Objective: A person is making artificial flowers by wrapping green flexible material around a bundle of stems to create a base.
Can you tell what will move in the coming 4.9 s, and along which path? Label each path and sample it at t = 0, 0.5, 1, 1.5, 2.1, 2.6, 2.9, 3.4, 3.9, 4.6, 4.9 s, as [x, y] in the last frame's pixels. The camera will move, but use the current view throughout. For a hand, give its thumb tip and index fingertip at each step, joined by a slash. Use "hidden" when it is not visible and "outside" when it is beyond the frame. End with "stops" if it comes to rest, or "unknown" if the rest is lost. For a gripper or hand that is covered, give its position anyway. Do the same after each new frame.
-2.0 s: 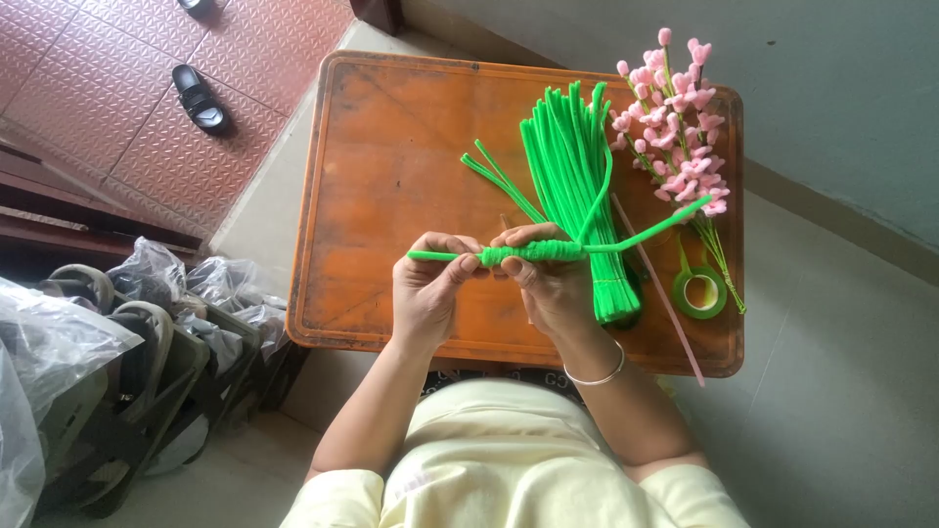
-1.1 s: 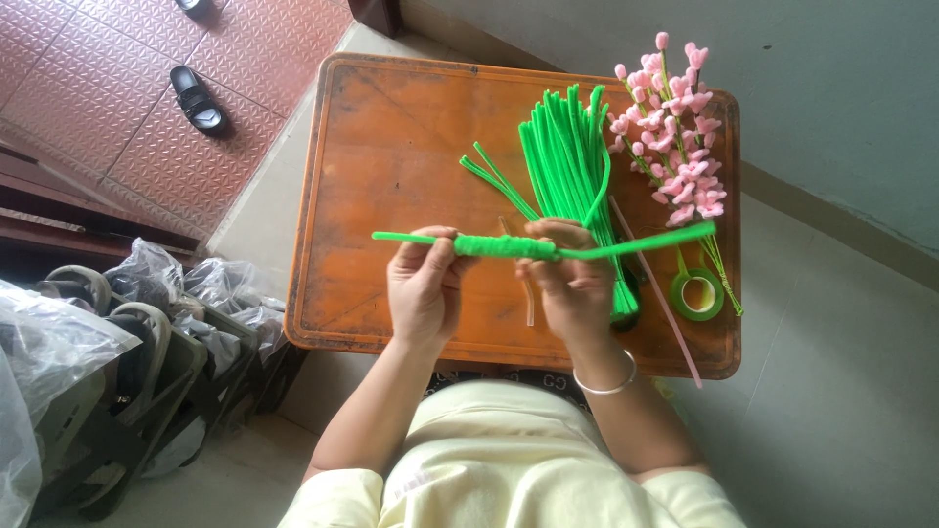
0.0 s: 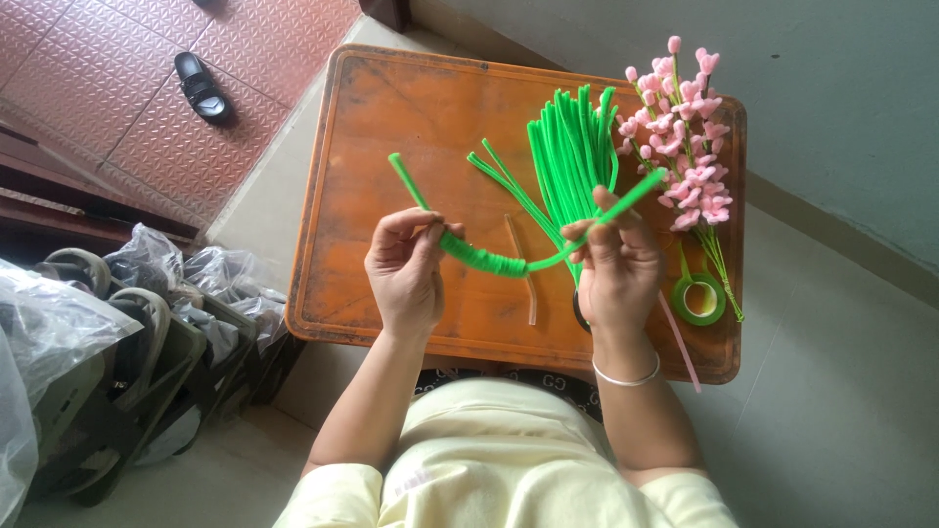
green pipe cleaner with coiled wrap: [484, 260] [465, 240] [466, 236] [470, 246] [478, 251] [481, 281] [482, 277] [475, 231] [471, 253] [475, 261] [478, 259]
left hand: [438, 225]/[426, 219] [409, 221]/[396, 206] [407, 217]/[399, 200] [422, 219]/[408, 198] [443, 226]/[407, 191] [476, 251]/[457, 190] [464, 244]/[464, 191] [411, 216]/[394, 191] [429, 222]/[401, 190] [436, 229]/[414, 188] [445, 233]/[407, 184]
right hand: [596, 233]/[598, 202] [593, 246]/[586, 238] [596, 252]/[589, 247] [591, 255]/[585, 250] [577, 268]/[574, 258] [549, 263]/[567, 224] [556, 259]/[563, 235] [599, 242]/[594, 235] [581, 258]/[578, 251] [583, 255]/[590, 244] [584, 256]/[587, 251]

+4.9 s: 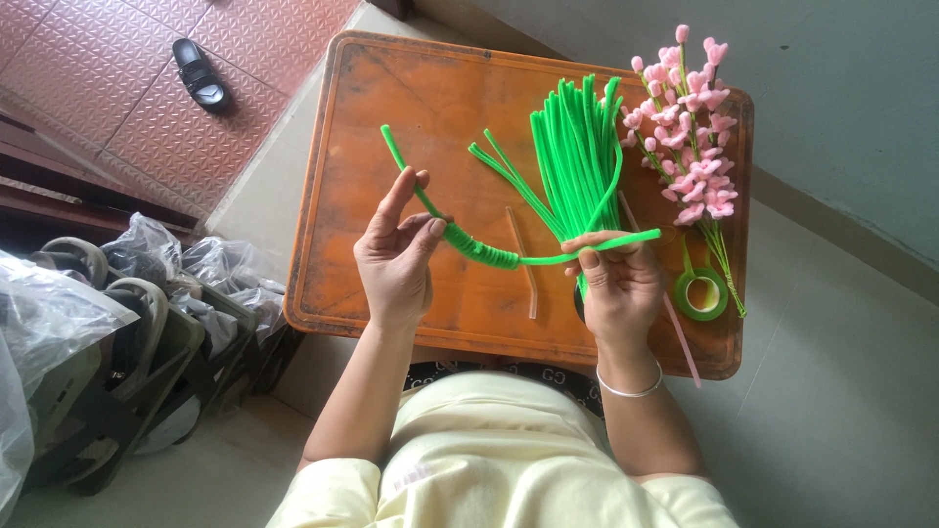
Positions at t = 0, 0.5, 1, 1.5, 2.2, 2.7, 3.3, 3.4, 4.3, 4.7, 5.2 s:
green pipe cleaner with coiled wrap: [478, 252] [492, 273] [491, 287] [501, 296] [462, 244] [480, 230] [499, 236] [501, 237] [508, 222] [493, 226] [506, 228]
left hand: [445, 225]/[407, 174] [479, 243]/[462, 174] [499, 245]/[500, 222] [510, 272]/[515, 235] [452, 207]/[432, 184] [479, 203]/[461, 170] [498, 227]/[499, 172] [494, 232]/[501, 188] [522, 231]/[506, 168] [500, 210]/[505, 183] [515, 224]/[526, 198]
right hand: [586, 250]/[589, 245] [556, 252]/[554, 245] [535, 256]/[552, 214] [557, 249]/[551, 231] [594, 239]/[583, 222] [549, 238]/[546, 222] [548, 188]/[533, 172] [557, 191]/[534, 174] [547, 179]/[545, 173] [556, 200]/[543, 194] [549, 203]/[533, 207]

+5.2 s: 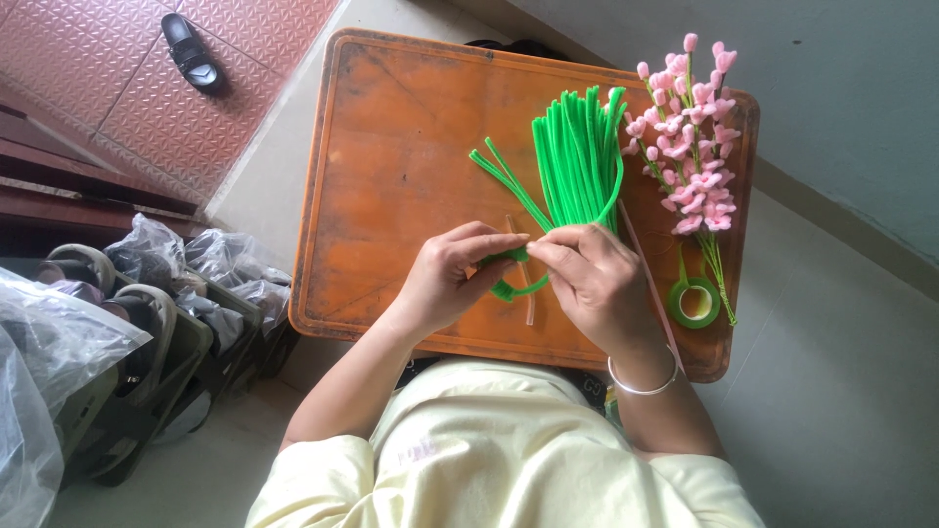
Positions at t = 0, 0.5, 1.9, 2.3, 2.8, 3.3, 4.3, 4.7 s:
green pipe cleaner with coiled wrap: [503, 268] [509, 237] [515, 243] [514, 244] [515, 239] [509, 231] [513, 242] [518, 236]
left hand: [512, 262]/[523, 239] [511, 256]/[515, 211] [514, 253]/[518, 233] [513, 251]/[516, 231] [516, 250]/[513, 229] [512, 245]/[500, 206] [476, 234]/[478, 237] [462, 226]/[463, 230]
right hand: [545, 246]/[529, 251] [562, 239]/[548, 236] [550, 245]/[554, 241] [543, 251]/[545, 245] [540, 255]/[551, 243] [523, 257]/[541, 228] [564, 240]/[552, 229] [567, 241]/[560, 229]

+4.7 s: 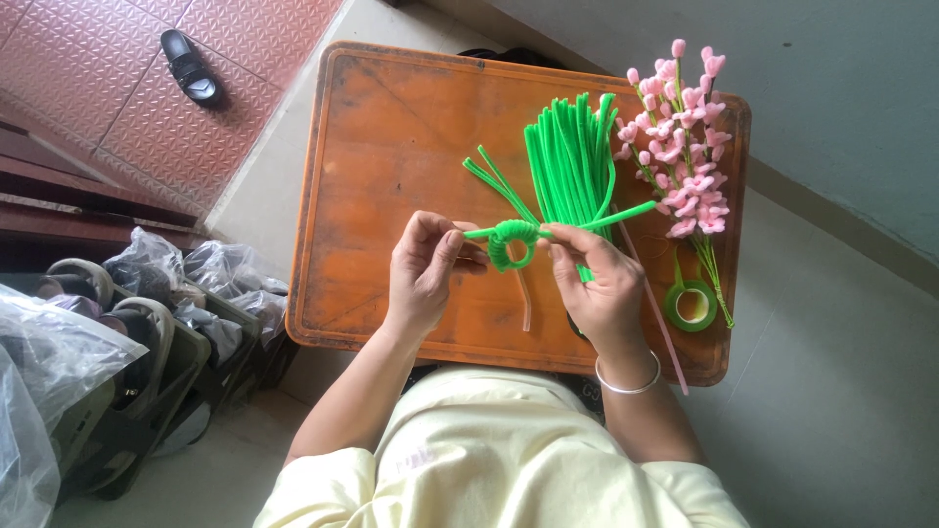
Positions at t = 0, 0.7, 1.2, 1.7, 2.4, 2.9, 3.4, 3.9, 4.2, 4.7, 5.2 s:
green pipe cleaner with coiled wrap: [509, 239] [514, 240] [507, 251] [509, 271] [508, 271] [506, 262] [505, 269] [513, 261] [529, 258] [516, 274] [514, 280]
left hand: [454, 231]/[456, 235] [453, 234]/[455, 236] [475, 254]/[479, 225] [529, 304]/[533, 228] [535, 311]/[524, 232] [514, 288]/[503, 237] [526, 298]/[530, 238] [486, 267]/[486, 259] [486, 267]/[486, 263] [532, 284]/[534, 242] [527, 288]/[534, 259]
right hand: [557, 243]/[550, 232] [548, 236]/[546, 239] [543, 244]/[540, 245] [535, 244]/[534, 250] [537, 248]/[533, 251] [540, 250]/[535, 253] [539, 248]/[535, 253] [543, 247]/[539, 245] [562, 241]/[557, 242] [539, 247]/[536, 249] [534, 251]/[532, 254]

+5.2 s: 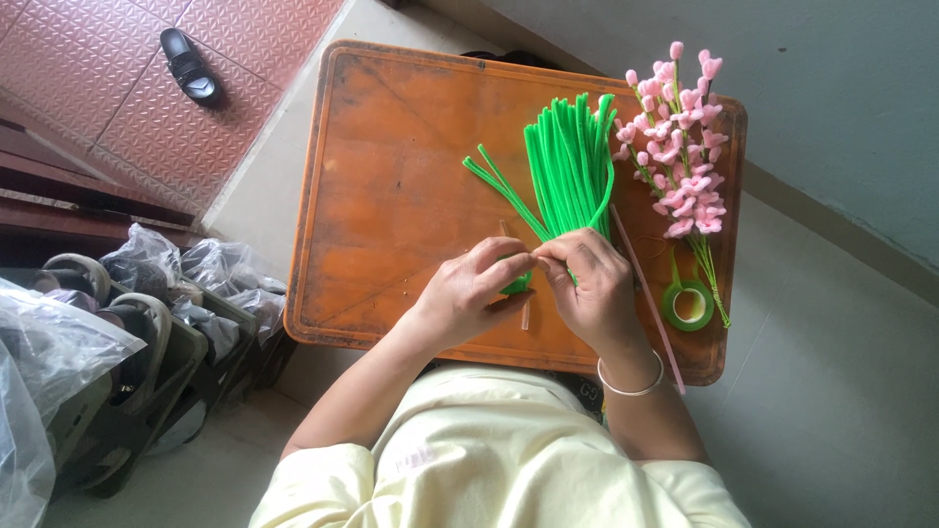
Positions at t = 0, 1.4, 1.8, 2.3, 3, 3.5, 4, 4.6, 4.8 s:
green pipe cleaner with coiled wrap: [516, 280] [490, 270] [507, 271] [524, 261] [515, 262] [520, 269] [520, 264] [537, 250] [530, 252]
left hand: [529, 288]/[536, 259] [499, 271]/[502, 258] [535, 297]/[515, 242] [504, 269]/[504, 252] [509, 272]/[509, 238] [518, 286]/[518, 252] [510, 279]/[509, 243] [477, 250]/[491, 242] [488, 245]/[503, 238]
right hand: [537, 251]/[535, 253] [564, 255]/[564, 253] [528, 266]/[525, 259] [547, 252]/[541, 250] [532, 269]/[535, 265] [537, 268]/[540, 268] [541, 260]/[536, 251] [557, 248]/[555, 241] [551, 250]/[547, 243]

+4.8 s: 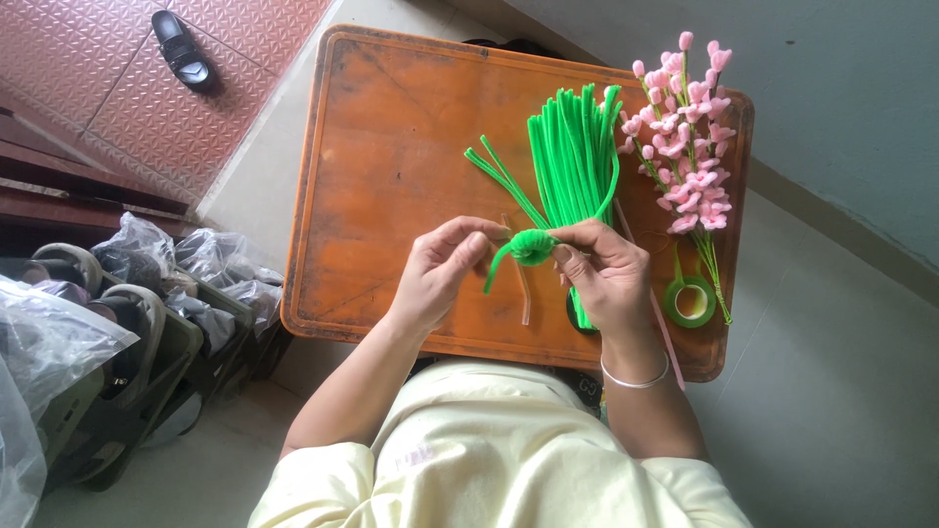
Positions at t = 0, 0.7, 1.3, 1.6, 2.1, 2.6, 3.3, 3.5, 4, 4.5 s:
green pipe cleaner with coiled wrap: [531, 246] [516, 271] [512, 270] [510, 269] [506, 255] [516, 262] [513, 262] [512, 269] stops
left hand: [489, 239]/[503, 232] [516, 248]/[523, 237] [513, 250]/[506, 257] [512, 251]/[504, 258] [506, 246]/[512, 230] [510, 267]/[509, 242] [520, 281]/[512, 222] [531, 279]/[536, 235] [521, 271]/[523, 257] [514, 264]/[517, 259]
right hand: [552, 245]/[548, 237] [531, 252]/[530, 247] [536, 248]/[535, 251] [541, 248]/[540, 251] [529, 258]/[527, 241] [532, 263]/[529, 253] [534, 261]/[534, 249] [527, 263]/[533, 255] [535, 262]/[535, 265] [535, 266]/[535, 268]

